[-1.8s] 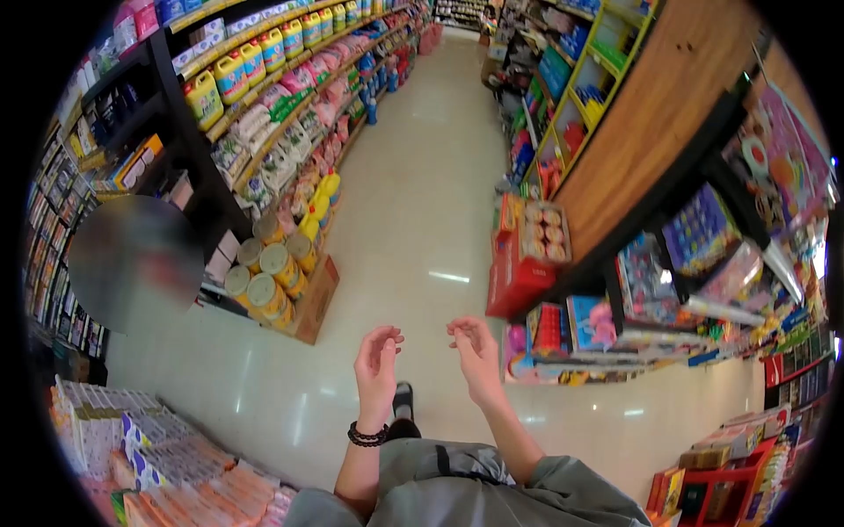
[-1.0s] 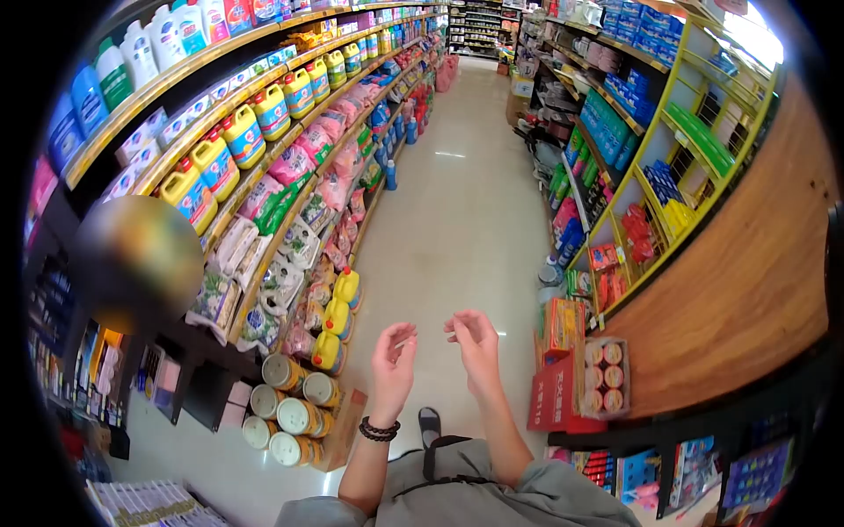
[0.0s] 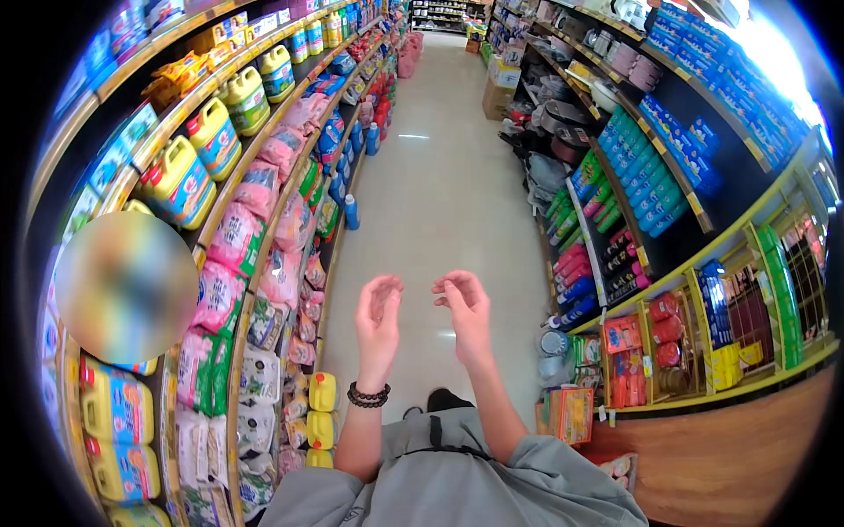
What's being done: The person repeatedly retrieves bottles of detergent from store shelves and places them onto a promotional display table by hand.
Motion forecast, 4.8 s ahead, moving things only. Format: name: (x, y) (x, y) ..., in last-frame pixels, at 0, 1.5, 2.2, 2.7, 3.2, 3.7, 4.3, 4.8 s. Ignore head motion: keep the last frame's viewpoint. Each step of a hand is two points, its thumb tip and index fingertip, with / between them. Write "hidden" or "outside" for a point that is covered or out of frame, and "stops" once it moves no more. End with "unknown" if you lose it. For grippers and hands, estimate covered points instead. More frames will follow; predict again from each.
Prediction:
yellow detergent bottle with red cap and blue label: hidden (314, 40) (314, 40) (315, 40) (315, 41) (341, 48) (385, 93) (387, 141)
left hand: (395, 294)/(393, 277) (337, 45)/(334, 43) (323, 29)/(314, 29) (318, 36)/(309, 35) (328, 33)/(319, 33) (351, 26)/(332, 31) (410, 75)/(388, 79) (421, 107)/(407, 120)
right hand: (447, 283)/(443, 278) (354, 46)/(349, 47) (331, 33)/(323, 41) (326, 37)/(317, 44) (330, 35)/(323, 41) (339, 46)/(336, 54) (364, 88)/(372, 99) (348, 148)/(372, 154)

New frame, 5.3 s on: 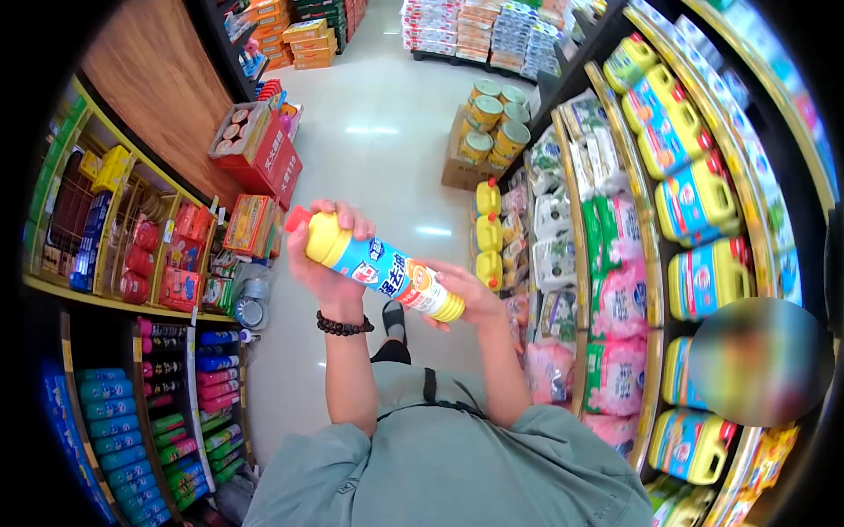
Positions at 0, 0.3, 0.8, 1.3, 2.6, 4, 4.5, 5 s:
yellow detergent bottle with red cap and blue label: (377, 265) (335, 134) (349, 35) outside outside outside outside outside
left hand: (296, 227)/(326, 213) (274, 100)/(295, 87) (344, 18)/(328, 9) outside outside outside outside outside
right hand: (439, 276)/(405, 265) (391, 145)/(368, 146) (385, 41)/(368, 45) (372, 0)/(360, 5) outside outside outside outside

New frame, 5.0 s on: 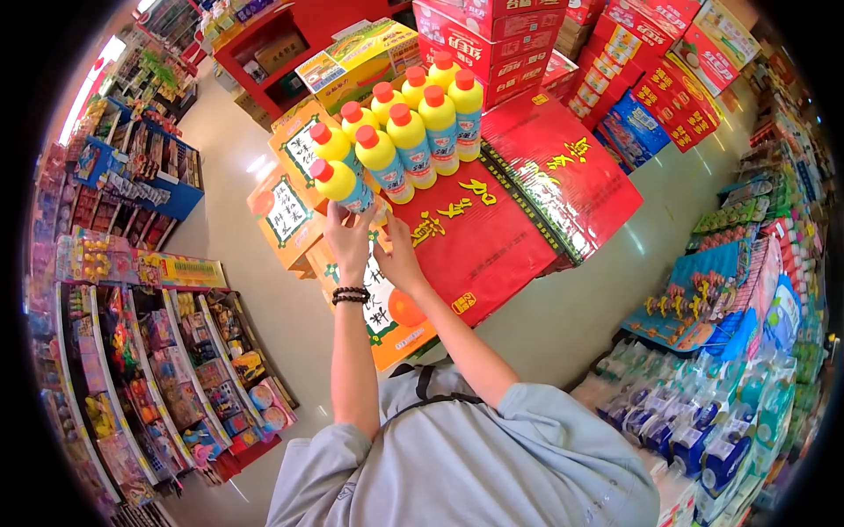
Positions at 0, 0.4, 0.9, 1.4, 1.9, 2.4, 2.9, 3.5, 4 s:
left hand: (374, 209)/(354, 195) (382, 214)/(358, 194) (381, 214)/(359, 196) (383, 234)/(352, 217) (259, 373)/(254, 360) (217, 515)/(213, 510) outside outside outside
right hand: (374, 248)/(390, 211) (380, 249)/(389, 207) (388, 244)/(392, 211) (390, 258)/(388, 244) (275, 373)/(275, 363) (219, 499)/(215, 492) outside outside outside

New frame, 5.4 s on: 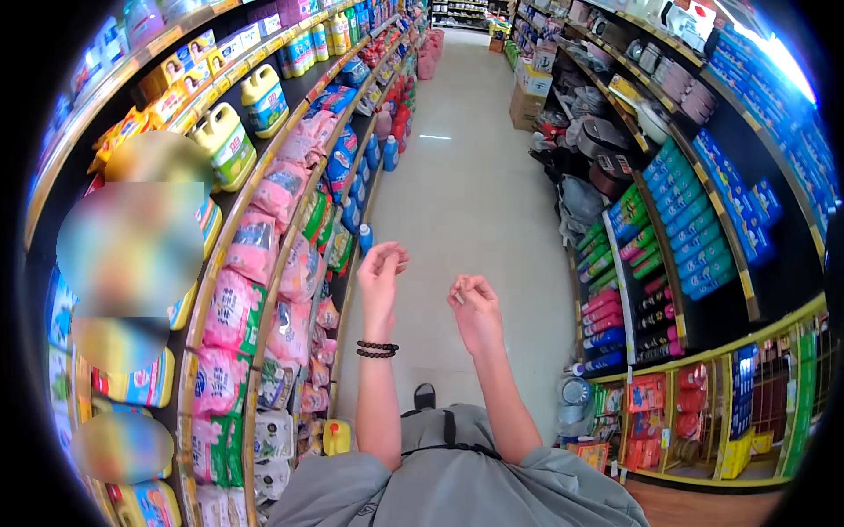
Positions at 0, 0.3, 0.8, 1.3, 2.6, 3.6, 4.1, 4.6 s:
yellow detergent bottle with red cap and blue label: hidden (321, 41) (321, 41) (321, 41) (325, 43) (337, 59) (400, 95) (449, 154)
left hand: (396, 254)/(398, 245) (403, 188)/(406, 182) (412, 92)/(414, 90) (386, 65)/(387, 64) (325, 36)/(317, 39) (344, 56)/(333, 61) (424, 86)/(410, 91) (482, 133)/(473, 142)
right hand: (461, 286)/(468, 290) (446, 209)/(452, 207) (439, 111)/(442, 109) (404, 81)/(407, 80) (332, 44)/(324, 50) (340, 54)/(329, 58) (366, 96)/(369, 101) (401, 176)/(415, 178)

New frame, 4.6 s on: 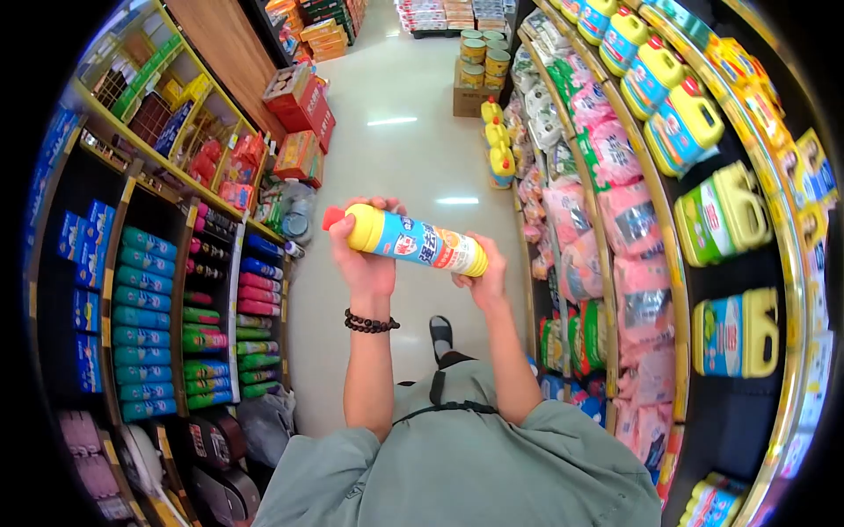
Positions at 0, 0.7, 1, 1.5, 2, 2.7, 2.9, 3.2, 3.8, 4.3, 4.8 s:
yellow detergent bottle with red cap and blue label: (407, 240) (351, 88) (333, 48) (315, 29) (316, 3) outside outside outside outside stops
left hand: (347, 215)/(363, 203) (313, 70)/(325, 71) (302, 39)/(311, 35) (300, 17)/(302, 18) outside/(302, 0) outside outside outside outside outside outside
right hand: (480, 236)/(460, 243) (411, 99)/(400, 101) (382, 54)/(373, 57) (352, 37)/(344, 39) (343, 12)/(336, 13) outside outside outside outside outside outside

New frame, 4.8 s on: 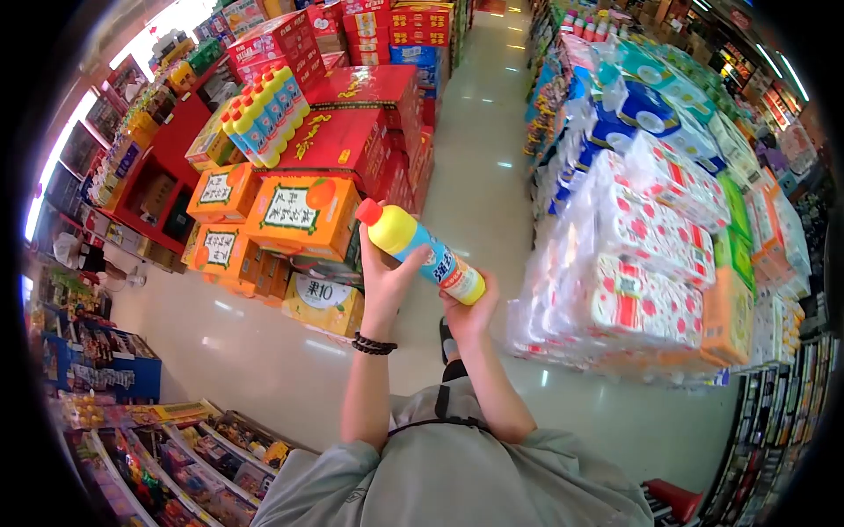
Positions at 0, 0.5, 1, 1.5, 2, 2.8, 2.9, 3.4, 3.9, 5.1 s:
yellow detergent bottle with red cap and blue label: (422, 252) (393, 102) (348, 70) (312, 78) (300, 92) (297, 93) (297, 89) (301, 90) (301, 90) hidden
left hand: (422, 245)/(391, 207) (407, 99)/(386, 91) (362, 69)/(348, 63) (323, 72)/(309, 74) (319, 89)/(306, 97) (315, 94)/(302, 100) (317, 90)/(300, 97) (312, 135)/(303, 141) (396, 324)/(388, 335) outside
right hand: (481, 269)/(465, 265) (439, 128)/(428, 129) (367, 100)/(368, 86) (327, 101)/(324, 91) (321, 106)/(315, 98) (318, 106)/(312, 99) (318, 105)/(312, 97) (313, 129)/(310, 127) (380, 292)/(385, 293) outside

